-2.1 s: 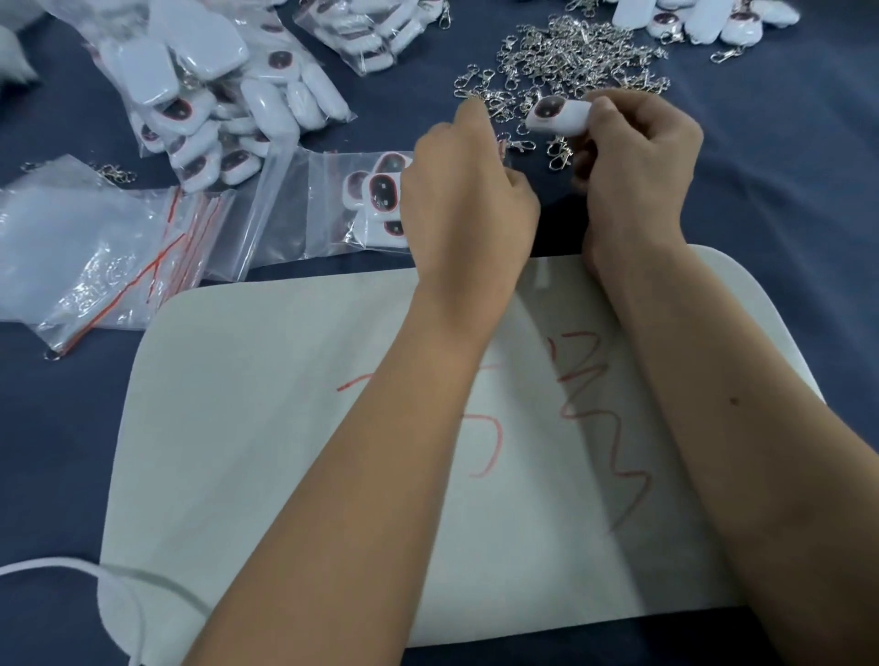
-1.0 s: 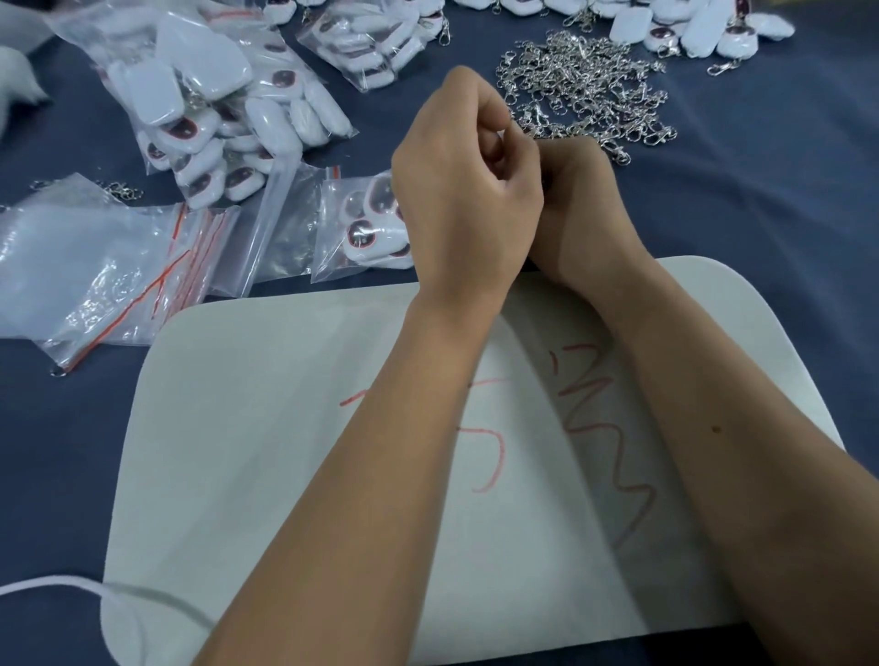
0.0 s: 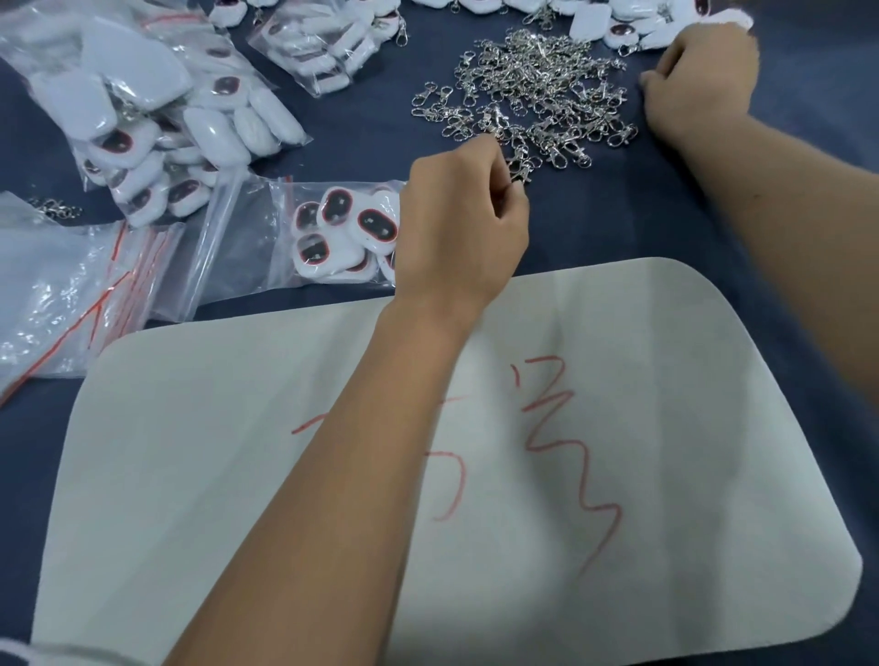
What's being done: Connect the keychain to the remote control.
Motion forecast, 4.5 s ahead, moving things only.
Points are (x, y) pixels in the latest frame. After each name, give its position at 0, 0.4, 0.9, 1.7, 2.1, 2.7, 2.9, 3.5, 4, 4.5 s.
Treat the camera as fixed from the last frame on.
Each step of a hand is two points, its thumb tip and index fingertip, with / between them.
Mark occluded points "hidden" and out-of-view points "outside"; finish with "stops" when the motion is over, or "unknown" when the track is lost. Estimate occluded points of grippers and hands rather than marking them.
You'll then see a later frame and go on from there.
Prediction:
clear zip bag of white remotes: (357, 233) (357, 233) (357, 233) (357, 233) (357, 233) (357, 233) (357, 233) (357, 233) (357, 233) (322, 239)
white remote with keychain: hidden hidden (660, 73) (591, 79) (486, 140) (471, 133) (470, 148) (472, 151) (456, 138) (526, 116)
left hand: (506, 180)/(498, 201) (502, 177)/(492, 198) (502, 183)/(494, 203) (487, 144)/(485, 159) (475, 144)/(484, 146) (463, 152)/(457, 129) (466, 154)/(463, 138) (469, 163)/(466, 141) (454, 149)/(444, 137) (497, 190)/(480, 170)
right hand: (650, 77)/(666, 80) (665, 94)/(652, 57) (659, 75)/(671, 51) (605, 40)/(587, 89) (494, 154)/(493, 148) (490, 148)/(489, 130) (486, 160)/(482, 147) (487, 166)/(478, 149) (463, 160)/(461, 147) (526, 138)/(522, 121)

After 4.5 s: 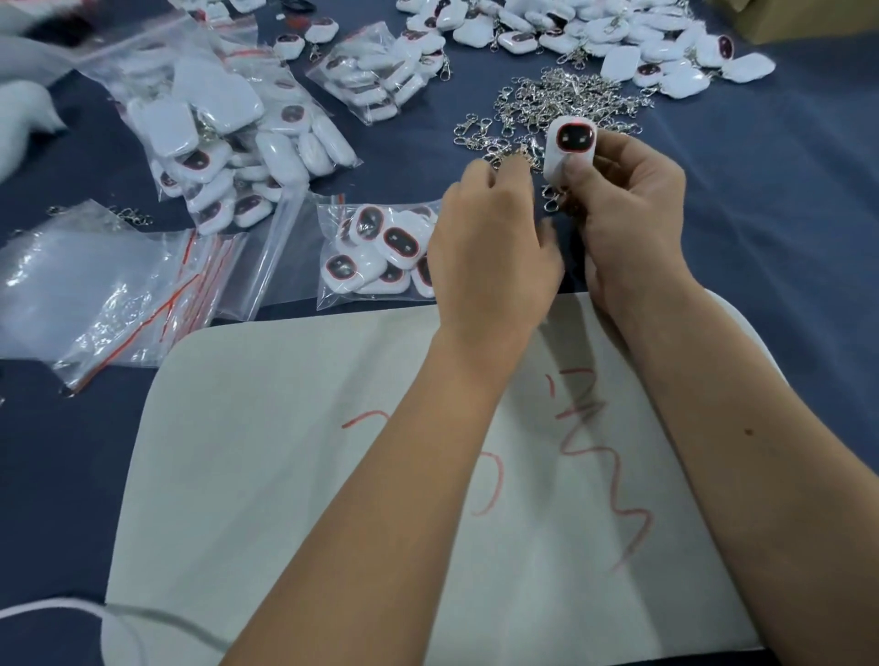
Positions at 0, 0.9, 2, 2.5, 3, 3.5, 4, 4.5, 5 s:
clear zip bag of white remotes: (396, 250) (376, 252) stops
white remote with keychain: (684, 81) (684, 81) (684, 81) (684, 81) (658, 79) (568, 125) (527, 164) (526, 170) (533, 162)
left hand: (537, 213)/(523, 195) (475, 183)/(472, 170) (491, 183)/(467, 145) (470, 183)/(413, 160) (505, 186)/(504, 185) (466, 184)/(467, 166) (482, 149)/(482, 204) (510, 161)/(517, 178) (515, 157)/(516, 183)
right hand: (564, 167)/(561, 151) (506, 183)/(507, 203) (492, 200)/(493, 233) (590, 135)/(564, 132) (657, 106)/(662, 77) (551, 135)/(548, 141) (527, 172)/(522, 187) (530, 176)/(518, 195) (538, 169)/(517, 184)

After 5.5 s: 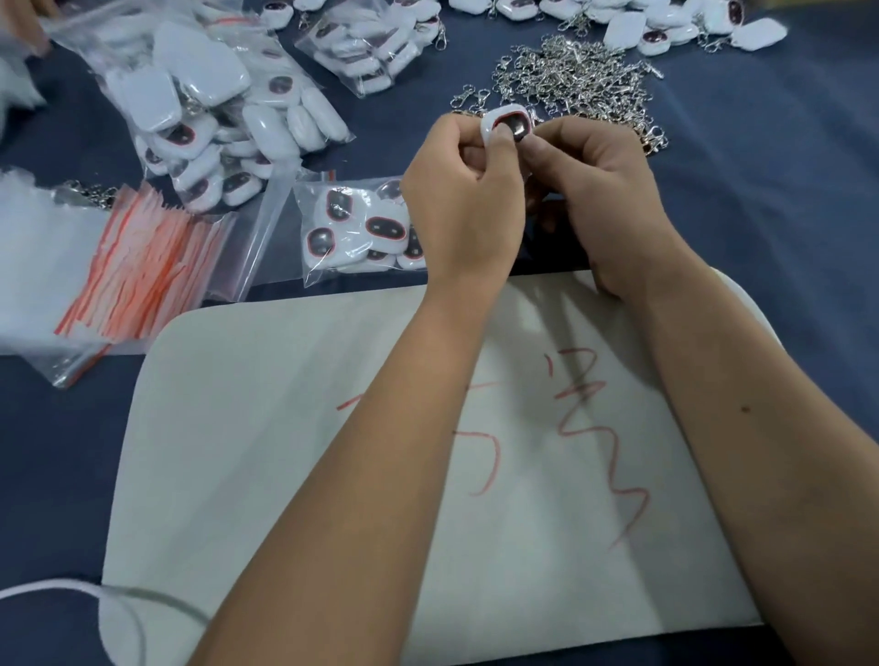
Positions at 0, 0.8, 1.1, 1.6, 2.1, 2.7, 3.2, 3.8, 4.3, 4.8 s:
clear zip bag of white remotes: (371, 228) (371, 228) (371, 228) (384, 231) (373, 233) (439, 233) (417, 224) (394, 229) stops
white remote with keychain: (507, 132) (535, 133) (534, 140) (554, 114) (548, 127) hidden hidden hidden hidden hidden
white remote with keychain: (624, 30) (624, 30) (624, 30) (624, 30) (624, 30) (624, 30) (624, 30) (624, 30) (622, 32) (666, 39)
left hand: (497, 126)/(503, 151) (497, 159)/(500, 156) (492, 167)/(497, 156) (506, 195)/(513, 152) (496, 184)/(491, 165) (486, 143)/(481, 126) (312, 115)/(319, 119) (563, 180)/(548, 201) (556, 179)/(545, 203) (552, 173)/(539, 198)
right hand: (523, 145)/(513, 169) (534, 148)/(525, 164) (538, 149)/(528, 169) (555, 123)/(547, 143) (568, 116)/(552, 131) (490, 189)/(487, 182) (495, 212)/(469, 210) (655, 82)/(616, 72) (664, 72)/(641, 44) (660, 45)/(683, 56)

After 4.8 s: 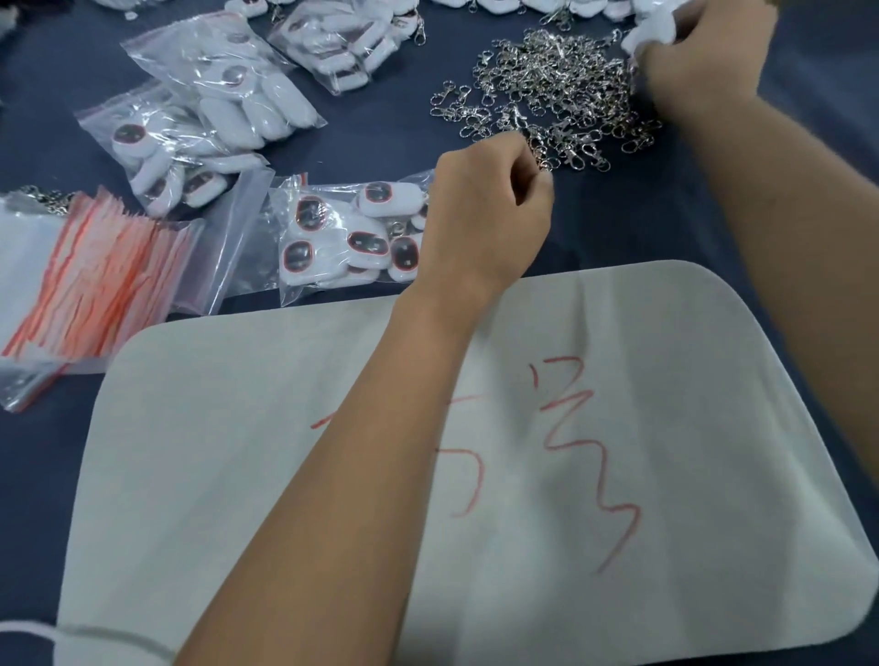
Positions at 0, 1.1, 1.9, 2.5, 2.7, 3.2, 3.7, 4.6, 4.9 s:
clear zip bag of white remotes: (371, 233) (371, 233) (371, 233) (341, 239) (337, 238) (327, 243) (333, 241) (443, 177) (491, 197)
white remote with keychain: (651, 33) (487, 154) (484, 133) (528, 118) (526, 122) (478, 148) hidden hidden hidden
left hand: (535, 174)/(523, 200) (485, 147)/(485, 156) (473, 133)/(479, 149) (504, 179)/(458, 154) (464, 184)/(457, 171) (440, 157)/(446, 149) (452, 136)/(461, 132) (403, 79)/(418, 119) (430, 121)/(450, 157)
right hand: (645, 40)/(668, 51) (496, 152)/(494, 147) (497, 144)/(489, 148) (520, 155)/(510, 129) (519, 158)/(508, 130) (488, 159)/(491, 154) (475, 169)/(458, 165) (512, 155)/(521, 44) (534, 120)/(531, 45)

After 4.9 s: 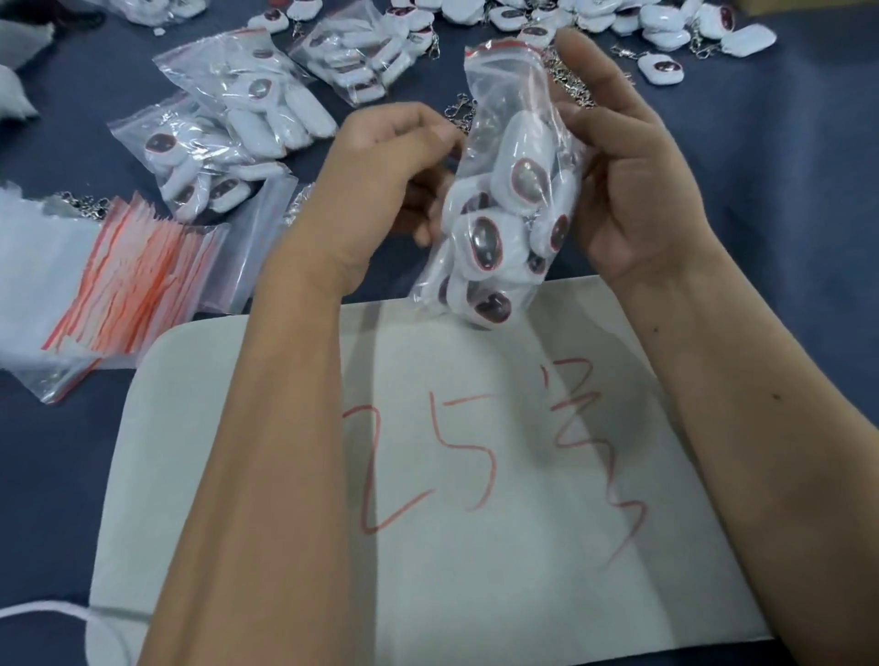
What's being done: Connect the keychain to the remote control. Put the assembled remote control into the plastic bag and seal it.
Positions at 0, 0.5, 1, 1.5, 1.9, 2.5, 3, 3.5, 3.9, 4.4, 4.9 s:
clear zip bag of white remotes: (504, 199) (496, 267) (503, 285) (491, 284) (489, 283) (492, 285) (494, 285) (493, 284) (491, 282) (497, 286) (498, 286)
left hand: (449, 128)/(466, 161) (486, 147)/(506, 219) (452, 195)/(449, 211) (420, 208)/(413, 213) (443, 192)/(435, 198) (481, 198)/(463, 199) (480, 201)/(470, 208) (481, 195)/(474, 205) (473, 197)/(461, 211) (472, 207)/(463, 211) (463, 203)/(455, 206)
right hand: (545, 127)/(542, 58) (513, 164)/(514, 133) (505, 159)/(513, 156) (503, 175)/(517, 173) (501, 191)/(504, 164) (501, 190)/(509, 165) (491, 193)/(505, 169) (493, 194)/(500, 165) (494, 196)/(497, 164) (486, 202)/(488, 169) (481, 206)/(488, 176)

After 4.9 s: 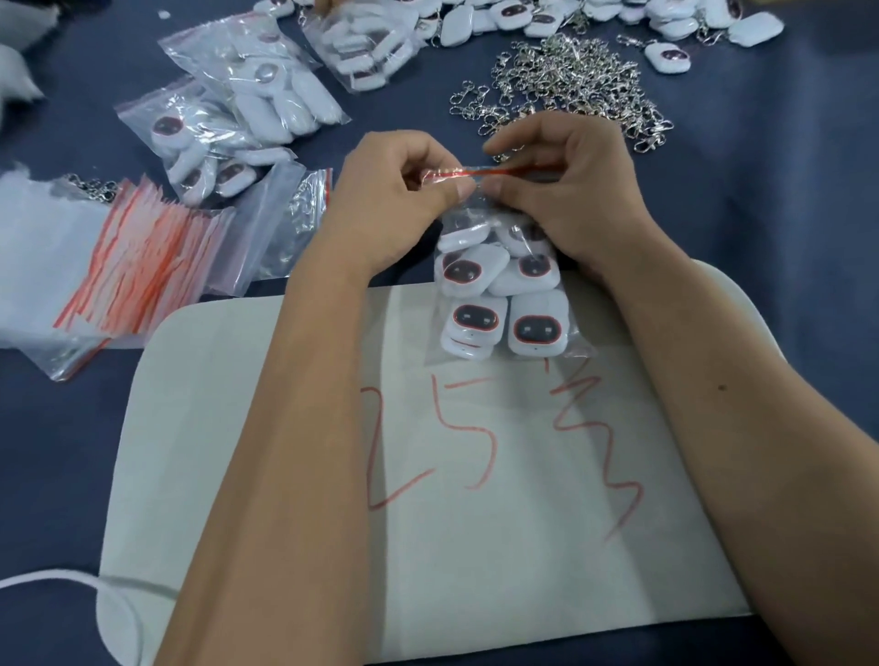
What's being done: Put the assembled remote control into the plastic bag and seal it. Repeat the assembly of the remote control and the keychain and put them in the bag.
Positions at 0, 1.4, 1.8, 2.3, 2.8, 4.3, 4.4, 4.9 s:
clear zip bag of white remotes: (500, 272) (468, 210) (483, 184) (454, 144) (463, 129) (258, 56) stops
empty clear zip bag: (279, 222) (279, 222) (279, 222) (279, 222) (279, 222) (279, 222) (259, 232) (333, 170)
left hand: (466, 187)/(459, 190) (406, 108)/(405, 136) (497, 191)/(479, 173) (461, 143)/(453, 139) (478, 150)/(442, 125) (342, 112)/(349, 85) (299, 101)/(307, 72) (296, 132)/(290, 136)
right hand: (484, 190)/(491, 160) (481, 171)/(492, 167) (504, 146)/(517, 136) (476, 179)/(487, 156) (500, 132)/(513, 122) (383, 128)/(375, 132) (349, 162)/(342, 167) (377, 127)/(381, 108)

